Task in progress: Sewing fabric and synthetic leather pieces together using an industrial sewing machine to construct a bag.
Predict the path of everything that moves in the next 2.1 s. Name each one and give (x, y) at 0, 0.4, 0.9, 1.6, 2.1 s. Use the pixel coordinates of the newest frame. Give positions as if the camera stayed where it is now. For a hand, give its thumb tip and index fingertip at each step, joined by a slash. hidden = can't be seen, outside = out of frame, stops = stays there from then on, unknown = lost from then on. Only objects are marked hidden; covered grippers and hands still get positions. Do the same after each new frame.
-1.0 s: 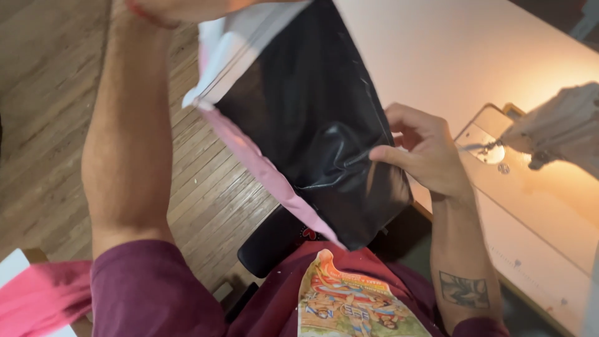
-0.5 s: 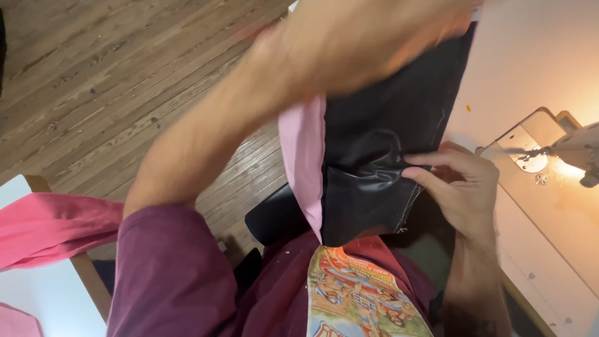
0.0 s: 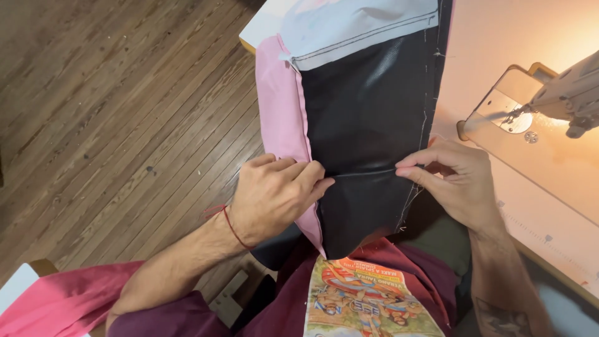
black, pink and white partly sewn bag: (351, 117) (343, 114) (342, 127) outside (355, 2)
left hand: (331, 185)/(309, 183) (319, 178)/(293, 182) outside unknown
right hand: (402, 172)/(404, 164) (388, 170)/(412, 135) (385, 182)/(389, 155) outside outside

